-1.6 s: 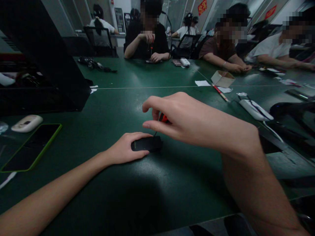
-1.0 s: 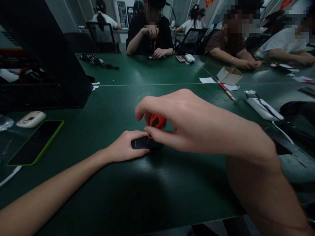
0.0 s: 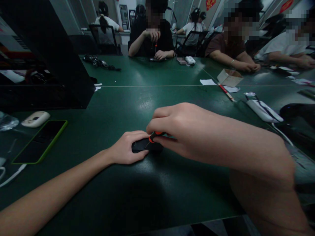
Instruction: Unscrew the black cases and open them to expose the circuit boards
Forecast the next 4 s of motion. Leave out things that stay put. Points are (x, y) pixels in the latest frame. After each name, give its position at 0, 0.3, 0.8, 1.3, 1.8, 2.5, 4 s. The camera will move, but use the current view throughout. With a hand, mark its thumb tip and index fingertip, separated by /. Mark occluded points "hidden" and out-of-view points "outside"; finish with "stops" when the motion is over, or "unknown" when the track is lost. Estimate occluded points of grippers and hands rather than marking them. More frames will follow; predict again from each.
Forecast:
orange and black screwdriver: (155, 136) (185, 136) (186, 135) (182, 127) (176, 140) (173, 136) (172, 124)
right hand: (159, 137)/(156, 141) (187, 139)/(186, 145) (188, 138)/(189, 143) (172, 117)/(184, 123) (171, 129)/(179, 137) (171, 126)/(179, 137) (173, 122)/(178, 129)

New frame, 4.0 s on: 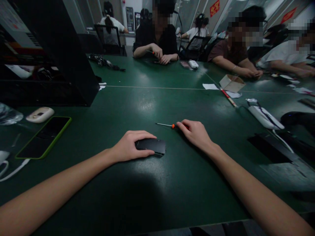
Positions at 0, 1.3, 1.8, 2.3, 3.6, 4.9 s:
orange and black screwdriver: (175, 126) (154, 133) stops
black case with green circuit board: (151, 148) (149, 147) (148, 147) (149, 147) (148, 147) (156, 143)
flat black case cover: (151, 145) (148, 143) (148, 143) (149, 143) (169, 118) (135, 125)
white power bank: (3, 157) hidden hidden outside stops
right hand: (176, 124)/(180, 131) (159, 152)/(151, 141) (159, 153)/(151, 142) (159, 152)/(152, 141) (181, 118)/(175, 124) (157, 147)/(153, 133)

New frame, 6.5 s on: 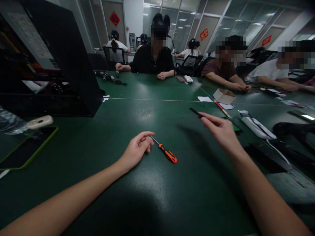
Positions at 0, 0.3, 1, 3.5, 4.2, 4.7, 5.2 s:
orange and black screwdriver: (164, 151) (161, 154) (154, 161) (152, 162) (146, 169) stops
flat black case cover: (198, 113) (233, 121) (228, 122) (229, 128) stops
black rectangular case: (263, 156) (263, 156) (263, 156) (258, 160) (156, 155) stops
left hand: (152, 138)/(155, 135) (153, 140)/(158, 142) (154, 141)/(158, 146) (150, 144)/(154, 148) (154, 157)/(157, 145) stops
right hand: (202, 120)/(198, 115) (235, 123)/(239, 122) (229, 124)/(231, 122) (261, 160)/(270, 159) unknown

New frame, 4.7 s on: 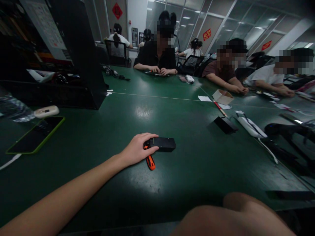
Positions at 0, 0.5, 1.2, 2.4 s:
orange and black screwdriver: (149, 159) (149, 159) (149, 153) (171, 129)

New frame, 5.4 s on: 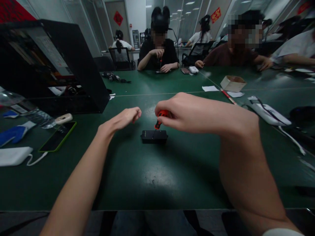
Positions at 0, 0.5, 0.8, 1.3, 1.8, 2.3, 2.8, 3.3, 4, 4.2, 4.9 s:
orange and black screwdriver: (160, 120) (160, 120) (159, 119) (156, 118) (154, 119) (152, 120) (151, 121) (147, 118) (139, 119) (137, 119) (140, 121)
black rectangular case: (154, 136) (154, 136) (153, 134) (150, 134) (150, 135) (146, 135) (146, 136) (144, 136) stops
right hand: (160, 119)/(163, 123) (159, 120)/(161, 123) (159, 119)/(162, 123) (155, 118)/(158, 121) (155, 119)/(158, 122) (153, 120)/(157, 123) (152, 121)/(156, 125) (145, 125)/(145, 128) (142, 122)/(128, 119) (136, 120)/(132, 120) (140, 121)/(129, 122)

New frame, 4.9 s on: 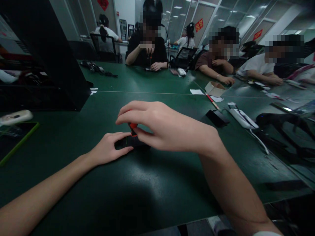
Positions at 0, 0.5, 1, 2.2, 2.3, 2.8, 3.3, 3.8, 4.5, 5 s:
orange and black screwdriver: (133, 128) (138, 127) (141, 127) (153, 119) (152, 119) (151, 119) (151, 118) (154, 122) (162, 131) (163, 131)
left hand: (133, 147)/(134, 139) (133, 147)/(134, 138) (132, 148)/(135, 136) (132, 148)/(135, 136) (132, 148)/(135, 136) (132, 148)/(134, 136) (132, 148)/(135, 136) (132, 148)/(135, 135) (125, 149)/(132, 137) (134, 151)/(137, 139)
right hand: (133, 129)/(118, 129) (135, 125)/(125, 128) (140, 125)/(130, 125) (154, 117)/(143, 116) (154, 117)/(143, 116) (145, 118)/(142, 118) (148, 117)/(142, 113) (148, 115)/(145, 113) (162, 134)/(159, 136) (163, 135)/(159, 137)

